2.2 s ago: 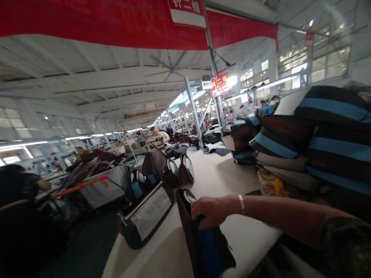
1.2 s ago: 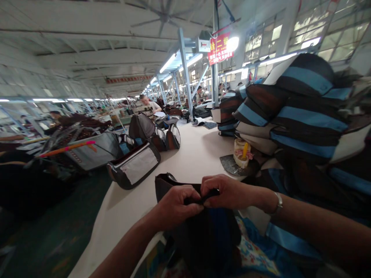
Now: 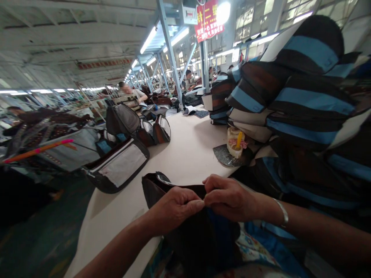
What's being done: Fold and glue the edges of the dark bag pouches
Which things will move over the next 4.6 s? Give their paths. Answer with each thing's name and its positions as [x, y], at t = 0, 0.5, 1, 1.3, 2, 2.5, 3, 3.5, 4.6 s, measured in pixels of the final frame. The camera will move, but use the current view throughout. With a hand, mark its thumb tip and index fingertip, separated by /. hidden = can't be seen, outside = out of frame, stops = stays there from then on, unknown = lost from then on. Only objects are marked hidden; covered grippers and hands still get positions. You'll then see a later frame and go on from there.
black pouch with royal blue stripe: [194, 228] [217, 218] [190, 223] [191, 220] [195, 224] [193, 229] [195, 230] [191, 230] [169, 211]
left hand: [204, 202]/[195, 216] [196, 196]/[194, 206] [183, 217]/[184, 209] [193, 209]/[189, 216] [182, 207]/[184, 219] [188, 205]/[186, 221] [195, 217]/[182, 228] [178, 210]/[167, 228] [138, 202]/[135, 201]
right hand: [211, 204]/[207, 209] [230, 205]/[218, 193] [198, 212]/[193, 202] [200, 213]/[193, 198] [197, 203]/[194, 205] [203, 214]/[197, 213] [198, 205]/[196, 207] [192, 215]/[207, 214] [206, 173]/[206, 177]

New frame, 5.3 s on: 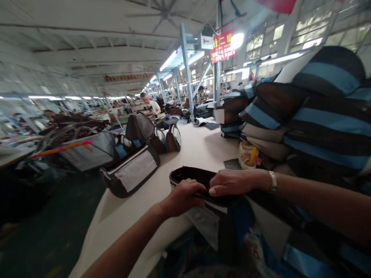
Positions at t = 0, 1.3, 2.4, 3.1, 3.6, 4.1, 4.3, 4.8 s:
black pouch with royal blue stripe: [210, 210] [198, 224] [201, 239] [213, 230] [195, 252] [200, 247] [203, 244] [205, 246]
left hand: [206, 204]/[206, 193] [207, 206]/[209, 214] [220, 214]/[206, 223] [196, 207]/[196, 212] [202, 238]/[193, 243] [204, 228]/[194, 236] [204, 225]/[195, 233] [202, 228]/[198, 242]
right hand: [212, 198]/[221, 199] [214, 206]/[214, 206] [221, 227]/[225, 228] [221, 204]/[216, 205] [203, 236]/[203, 226] [203, 223]/[206, 223] [207, 215]/[205, 219] [210, 239]/[208, 220]

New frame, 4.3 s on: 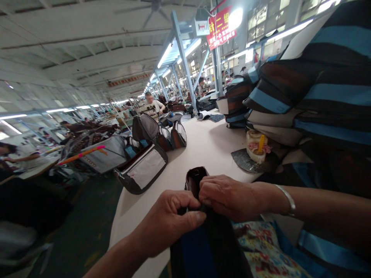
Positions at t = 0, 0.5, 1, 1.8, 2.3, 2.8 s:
black pouch with royal blue stripe: [206, 234] [207, 235] [208, 236] [209, 236] [214, 240] [212, 240]
left hand: [206, 216]/[198, 224] [203, 219]/[201, 232] [207, 225]/[203, 230] [203, 206]/[200, 228] [209, 221]/[198, 233] [196, 216]/[190, 230]
right hand: [210, 206]/[208, 210] [212, 229]/[211, 211] [213, 232]/[210, 214] [214, 214]/[210, 219] [213, 204]/[209, 209] [217, 222]/[230, 223]

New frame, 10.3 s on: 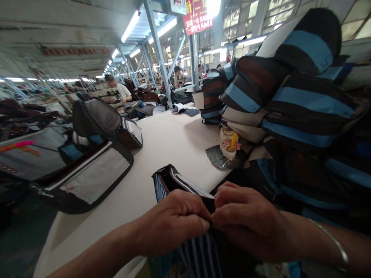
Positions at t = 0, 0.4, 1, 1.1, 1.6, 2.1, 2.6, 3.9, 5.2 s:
dark pouch with blue pinstriped panel: [194, 224] [206, 256] outside outside hidden outside outside outside [162, 208]
left hand: [208, 222]/[206, 238] [231, 274]/outside outside outside unknown
right hand: [223, 223]/[219, 231] [246, 272]/outside outside outside unknown

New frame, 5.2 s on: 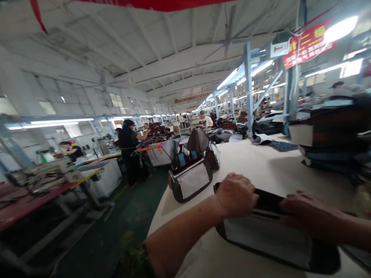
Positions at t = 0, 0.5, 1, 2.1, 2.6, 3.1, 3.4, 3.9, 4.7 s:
dark pouch with blue pinstriped panel: [272, 232] [264, 251] outside outside outside outside outside outside outside
left hand: [254, 201]/[249, 194] [278, 238]/[268, 239] outside outside outside outside outside outside outside

